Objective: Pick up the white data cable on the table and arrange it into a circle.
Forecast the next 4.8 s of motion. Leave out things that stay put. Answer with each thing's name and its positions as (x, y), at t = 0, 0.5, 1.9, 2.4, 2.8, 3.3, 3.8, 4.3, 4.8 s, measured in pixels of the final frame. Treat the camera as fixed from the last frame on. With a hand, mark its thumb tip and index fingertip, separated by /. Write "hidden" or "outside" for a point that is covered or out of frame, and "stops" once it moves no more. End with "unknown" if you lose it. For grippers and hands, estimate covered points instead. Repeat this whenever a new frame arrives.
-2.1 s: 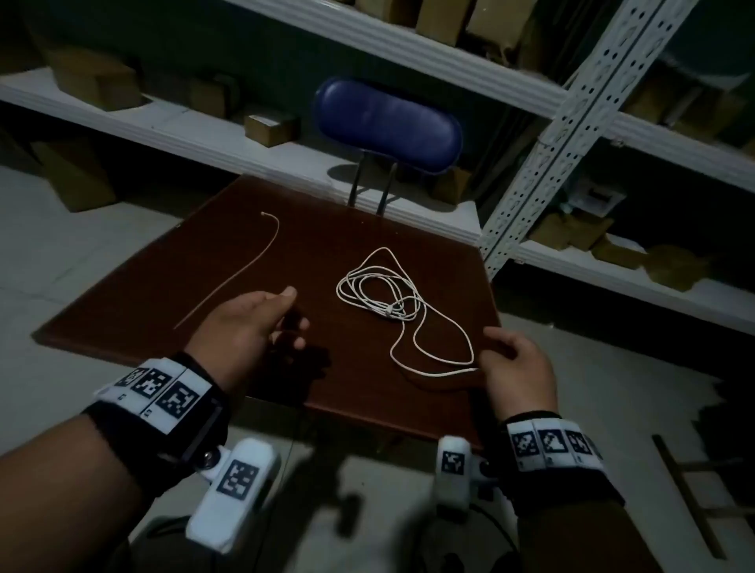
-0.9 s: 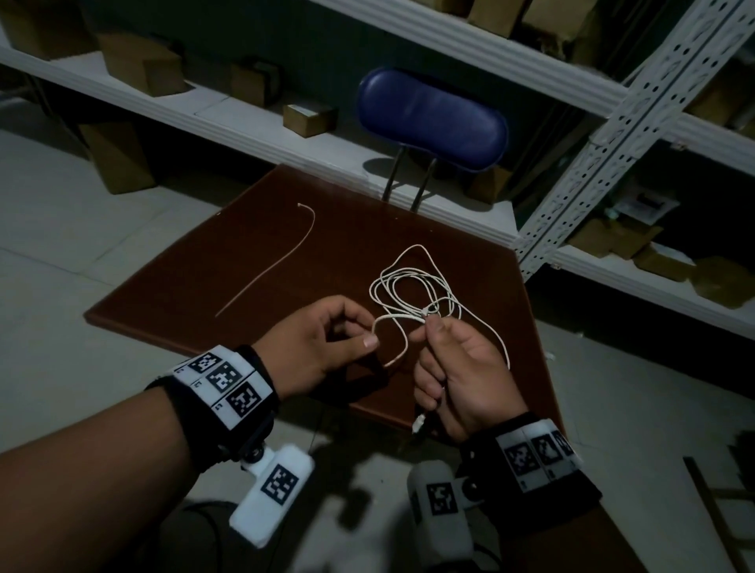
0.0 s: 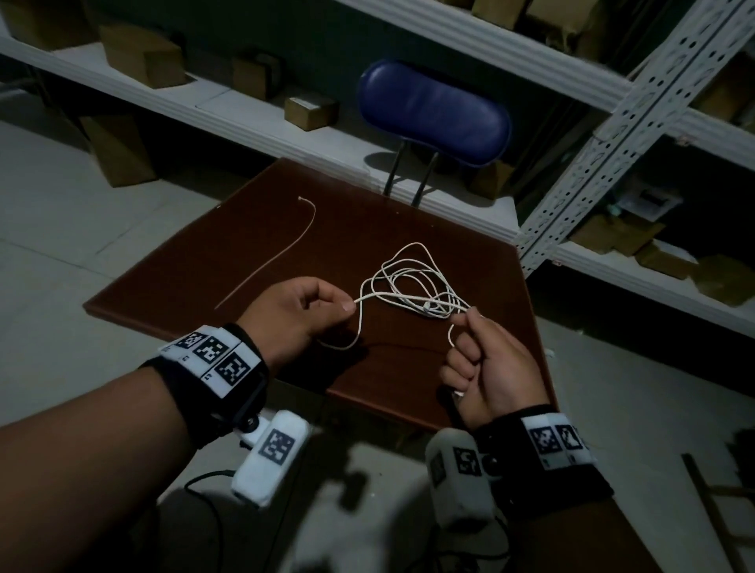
white data cable: (408, 292) (424, 300) (422, 303) (419, 299) (417, 300) (417, 300) (420, 310) (420, 314) (421, 316)
left hand: (353, 304)/(352, 305) (362, 364)/(365, 353) (361, 312)/(359, 328) (353, 298)/(357, 311) (360, 304)/(361, 303) (355, 303)/(361, 301) (343, 309)/(349, 308) (327, 297)/(333, 295) (329, 305)/(337, 305)
right hand: (468, 308)/(454, 319) (537, 301)/(528, 312) (440, 321)/(437, 320) (409, 339)/(398, 333) (399, 348)/(386, 340) (405, 332)/(383, 340) (430, 318)/(423, 335) (436, 323)/(429, 335) (427, 330)/(425, 336)

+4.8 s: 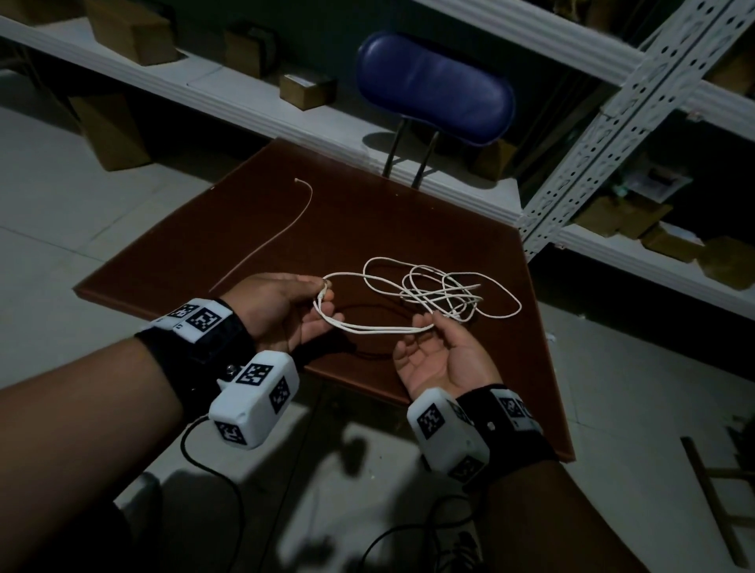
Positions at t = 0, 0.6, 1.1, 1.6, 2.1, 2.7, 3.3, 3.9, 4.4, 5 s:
white data cable: (419, 298) (420, 308) (412, 311) (405, 319) (400, 325) (393, 326) stops
left hand: (325, 287)/(332, 286) (327, 305)/(336, 310) (328, 314)/(336, 326) (332, 333)/(335, 349) (331, 340)/(336, 354) (331, 326)/(340, 341) (333, 315)/(334, 330) (333, 316)/(345, 335) (342, 343)/(359, 311) (348, 341)/(349, 349)
right hand: (425, 312)/(423, 318) (408, 329)/(410, 336) (406, 334)/(406, 335) (399, 342)/(397, 338) (393, 349)/(389, 343) (391, 340)/(391, 341) (391, 328)/(392, 336) (387, 335)/(383, 347) (394, 328)/(390, 341) (398, 324)/(387, 331)

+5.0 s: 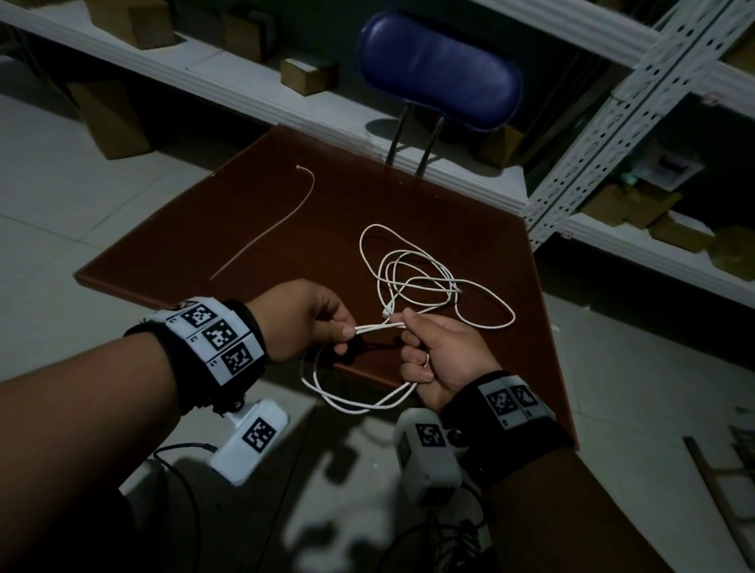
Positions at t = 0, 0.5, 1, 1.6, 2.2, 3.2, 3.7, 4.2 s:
white data cable: (395, 315) (394, 314) (392, 312) (393, 305) (392, 296) (374, 302) (384, 317) (384, 302)
left hand: (351, 330)/(352, 337) (348, 324)/(352, 322) (349, 329)/(350, 325) (338, 279)/(341, 296) (335, 267)/(334, 287) (305, 250)/(305, 266) (329, 273)/(324, 290) (317, 248)/(315, 272)
right hand: (402, 312)/(390, 320) (401, 313)/(391, 309) (402, 309)/(393, 307) (404, 302)/(402, 305) (440, 282)/(386, 301) (392, 337)/(407, 350) (392, 351)/(387, 352) (415, 307)/(407, 315)

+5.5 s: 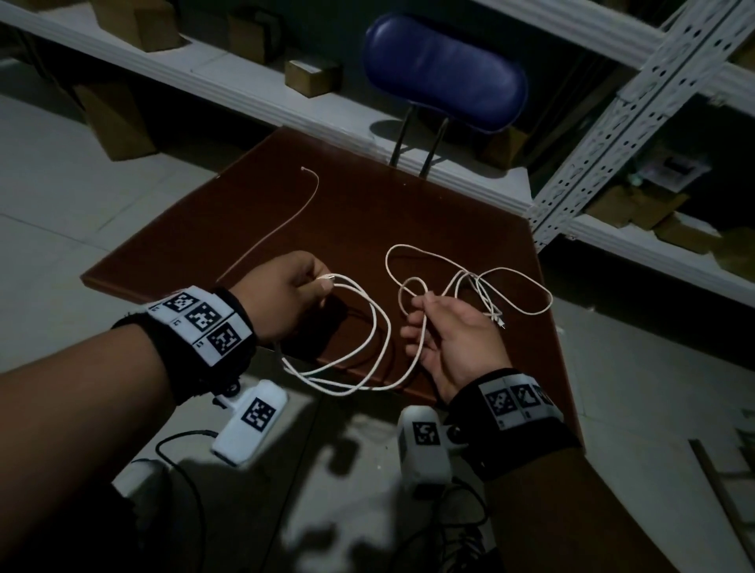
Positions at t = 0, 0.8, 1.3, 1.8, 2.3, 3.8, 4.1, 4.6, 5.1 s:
white data cable: (389, 325) (397, 339) (384, 330) (375, 327) (378, 330) (370, 320) stops
left hand: (332, 277)/(326, 292) (358, 316)/(358, 316) (360, 317)/(350, 304) (362, 329)/(369, 304) (365, 325)/(361, 321) (330, 246)/(314, 267) (324, 243)/(307, 267) (319, 232)/(297, 261) (316, 237)/(299, 268)
right hand: (425, 294)/(412, 302) (384, 312)/(382, 304) (381, 313)/(367, 320) (377, 323)/(373, 332) (386, 310)/(378, 322) (392, 342)/(401, 353) (506, 296)/(500, 291) (383, 322)/(368, 352) (444, 292)/(430, 298)

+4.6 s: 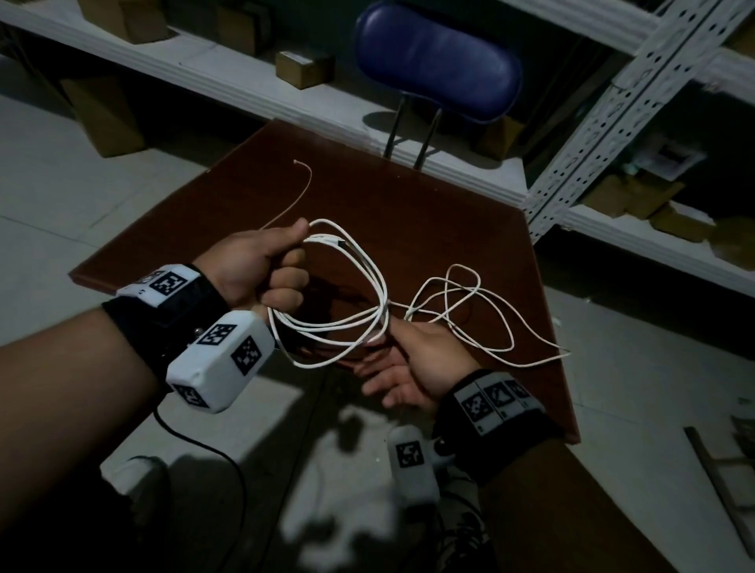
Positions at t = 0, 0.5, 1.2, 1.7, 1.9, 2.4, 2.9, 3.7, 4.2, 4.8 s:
white data cable: (372, 307) (366, 307) (371, 333) (374, 332) (372, 331) (371, 339) (373, 351) (377, 330) (360, 310) (359, 305)
left hand: (310, 224)/(288, 253) (307, 230)/(290, 261) (343, 271)/(321, 299) (358, 284)/(332, 320) (360, 289)/(331, 327) (363, 297)/(338, 323) (374, 275)/(356, 336) (354, 287)/(345, 290) (336, 249)/(325, 273) (324, 245)/(310, 265)
right hand: (376, 314)/(362, 345) (438, 283)/(424, 290) (401, 294)/(392, 304) (366, 304)/(367, 319) (364, 303)/(359, 321) (378, 298)/(374, 344) (382, 302)/(393, 349) (410, 280)/(398, 318) (438, 265)/(418, 309) (452, 287)/(405, 293)

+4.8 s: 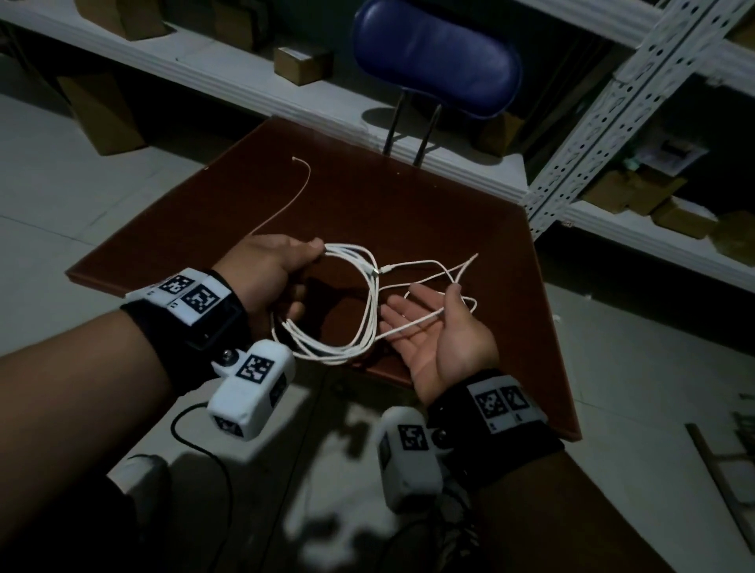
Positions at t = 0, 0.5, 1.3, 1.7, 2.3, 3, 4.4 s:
white data cable: (357, 302) (368, 336) (371, 350) (375, 338) (376, 307) (359, 272) (355, 329)
left hand: (322, 242)/(308, 263) (359, 293)/(344, 320) (369, 351)/(380, 251) (356, 353)/(358, 284) (367, 280)/(355, 294) (306, 195)/(307, 240) (351, 312)/(345, 288)
right hand: (452, 284)/(404, 290) (378, 292)/(362, 316) (379, 303)/(376, 336) (401, 281)/(396, 324) (441, 265)/(421, 291) (461, 285)/(422, 324) (383, 289)/(374, 314)

